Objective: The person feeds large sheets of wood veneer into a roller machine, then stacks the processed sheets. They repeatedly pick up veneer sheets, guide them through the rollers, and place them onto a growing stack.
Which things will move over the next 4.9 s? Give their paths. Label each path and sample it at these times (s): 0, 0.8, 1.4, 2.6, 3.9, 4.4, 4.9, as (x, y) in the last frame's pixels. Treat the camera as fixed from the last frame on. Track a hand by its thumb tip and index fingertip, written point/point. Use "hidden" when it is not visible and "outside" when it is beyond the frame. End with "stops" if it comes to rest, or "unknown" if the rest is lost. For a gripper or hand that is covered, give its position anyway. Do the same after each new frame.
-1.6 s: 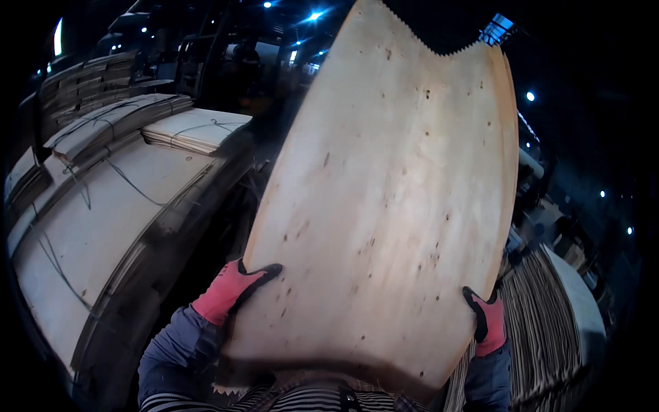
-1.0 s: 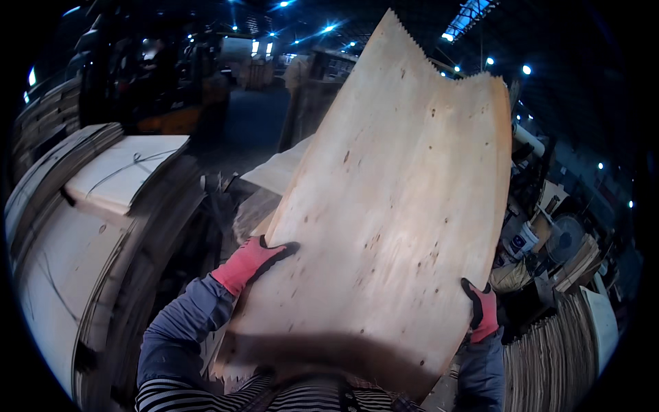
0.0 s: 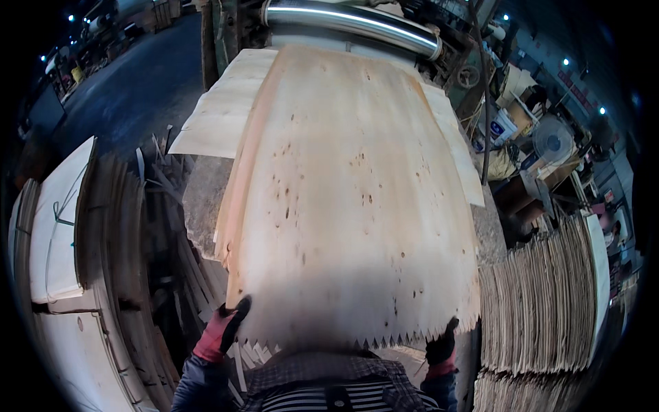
stack of veneer sheets: (350, 191) (342, 163) (347, 169) (337, 163) stops
pale knotty veneer sheet: (355, 191) (402, 109) (336, 168) (325, 83) (379, 67) (377, 72) (376, 57)
left hand: (244, 306)/(244, 314) (252, 231)/(240, 210) (261, 211)/(261, 202) (239, 199)/(238, 179) (253, 215)/(244, 205) stops
right hand: (453, 322)/(441, 316) (462, 264)/(459, 257) (325, 390)/(286, 362) (412, 215)/(420, 188) (349, 207)/(351, 192) (349, 208)/(351, 192) (356, 194)/(355, 178)

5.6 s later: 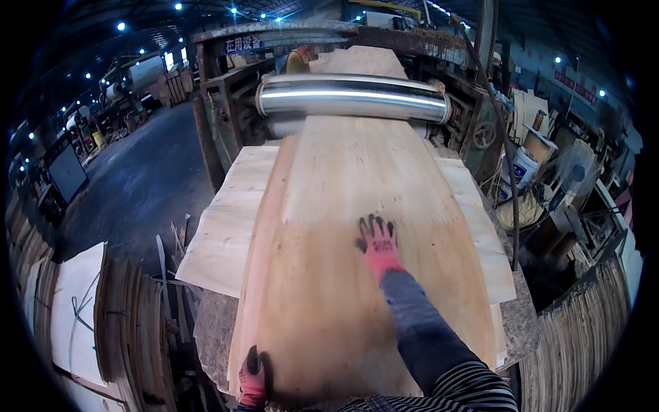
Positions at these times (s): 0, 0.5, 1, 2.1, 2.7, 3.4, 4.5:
pale knotty veneer sheet: (366, 160) (288, 180) hidden hidden hidden hidden hidden
tan veneer sheet: (371, 288) (349, 279) (289, 304) (291, 167) hidden hidden hidden
tan knotty veneer sheet: hidden hidden hidden (325, 289) (306, 288) (350, 276) (341, 157)
pale knotty veneer sheet: hidden hidden hidden hidden hidden (281, 308) (355, 265)
left hand: (263, 358)/(254, 347) (277, 359)/(290, 348) (249, 380)/(262, 369) (282, 372)/(285, 361) (238, 356)/(265, 351) (309, 377)/(306, 344) (276, 366)/(272, 350)
right hand: (360, 251)/(365, 230) (385, 406)/(390, 386) outside/(395, 407) (377, 411)/(382, 389) (399, 404)/(399, 395) (369, 401)/(379, 380) (363, 360)/(370, 337)

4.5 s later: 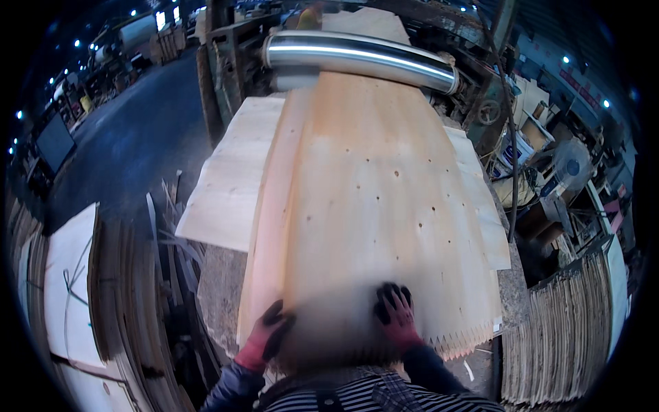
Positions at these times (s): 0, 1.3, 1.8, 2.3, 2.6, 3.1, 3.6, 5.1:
pale knotty veneer sheet: (386, 216) (392, 131) (392, 131) hidden hidden hidden hidden hidden
tan knotty veneer sheet: hidden (391, 238) (396, 244) (374, 198) (384, 143) (356, 114) hidden hidden
tan red-spotted veneer sheet: hidden hidden (295, 265) (295, 265) (295, 265) (348, 249) (312, 282) (334, 139)
left hand: (294, 323)/(288, 306) (268, 340)/(260, 324) (350, 382)/(353, 354) (297, 350)/(281, 331) (283, 345)/(270, 326) (302, 336)/(296, 314) (298, 362)/(307, 338) (326, 333)/(309, 303)
right hand: (376, 317)/(385, 293) (362, 252)/(368, 232) (409, 374)/(423, 357) (404, 321)/(411, 300) (382, 233)/(388, 214) (381, 351)/(389, 328) (419, 386)/(435, 368) (376, 372)/(392, 350)

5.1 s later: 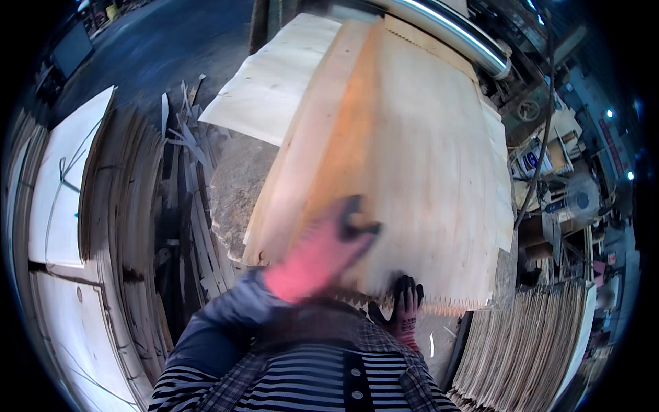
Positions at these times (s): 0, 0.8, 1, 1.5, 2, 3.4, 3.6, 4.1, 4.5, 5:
pale streaked veneer sheet: (432, 170) (445, 75) (445, 51) (445, 51) hidden hidden hidden hidden hidden hidden
pinkish split veneer sheet: hidden (401, 192) (401, 192) (433, 167) (430, 143) (425, 41) hidden hidden hidden hidden
pale veneer sheet: hidden hidden hidden hidden hidden (427, 170) (449, 120) (440, 82) (431, 45) (431, 45)
orange knotty veneer sheet: hidden hidden hidden hidden hidden (454, 143) (454, 143) (454, 143) (454, 143) (427, 182)
left hand: (366, 237)/(351, 202) (302, 230)/(297, 212) (297, 221)/(302, 211) (388, 227)/(395, 206) (331, 197)/(328, 190) (387, 291)/(377, 226) (301, 225)/(299, 201) (293, 255)/(293, 231) (288, 244)/(289, 227) (380, 269)/(376, 238)
right hand: (379, 306)/(402, 284) (417, 164)/(428, 148) (399, 162)/(412, 143) (389, 308)/(408, 290) (387, 289)/(395, 271) (431, 323)/(451, 304) (412, 294)/(424, 275) (403, 172)/(412, 155) (386, 219)/(402, 195) (387, 310)/(409, 284)

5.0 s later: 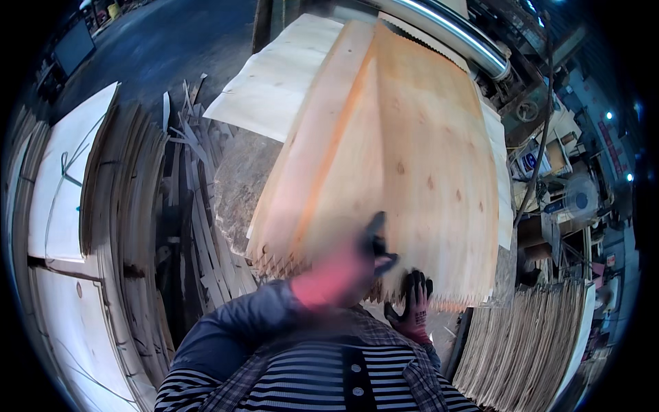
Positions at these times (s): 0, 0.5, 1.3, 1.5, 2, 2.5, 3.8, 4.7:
orange knotty veneer sheet: (432, 170) (456, 110) (461, 51) (461, 51) hidden hidden hidden hidden
pale knotty veneer sheet: (350, 175) (393, 164) (453, 149) (463, 162) (444, 141) (453, 86) hidden hidden
orange streaked veneer sheet: hidden hidden hidden (370, 149) (370, 149) (370, 149) (432, 121) (417, 153)
left hand: (386, 259)/(380, 230) (327, 256)/(309, 221) (332, 229)/(334, 223) (396, 266)/(394, 242) (304, 250)/(299, 224) (293, 248)/(280, 225) (310, 250)/(295, 225) (297, 240)/(297, 227)
right hand: (389, 304)/(412, 278) (417, 243)/(425, 223) (386, 275)/(402, 243) (406, 304)/(424, 279) (420, 285)/(430, 266) (417, 155)/(422, 141) (413, 232)/(422, 213) (368, 279)/(377, 264)

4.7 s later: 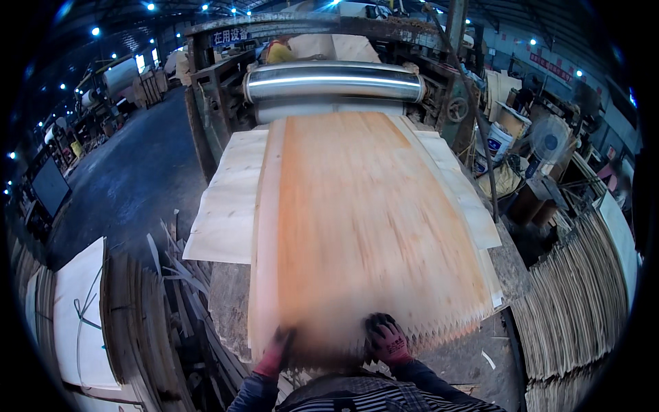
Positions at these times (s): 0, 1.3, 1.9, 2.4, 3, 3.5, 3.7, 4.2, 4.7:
orange streaked veneer sheet: (366, 221) (378, 236) stops
left hand: (293, 337)/(291, 327) (393, 322)/(386, 301) (392, 315)/(384, 297) (384, 306)/(372, 289) (468, 278)/(472, 259) (476, 280)/(477, 261) (474, 286)/(472, 265) (505, 365)/(495, 356) outside
right hand: (370, 345)/(371, 331) (521, 315)/(525, 297) (560, 386)/(556, 384) (584, 322)/(587, 310) (475, 307)/(470, 307) (470, 308)/(467, 308) (480, 304)/(473, 305) (522, 287)/(525, 274) (492, 300)/(497, 276)

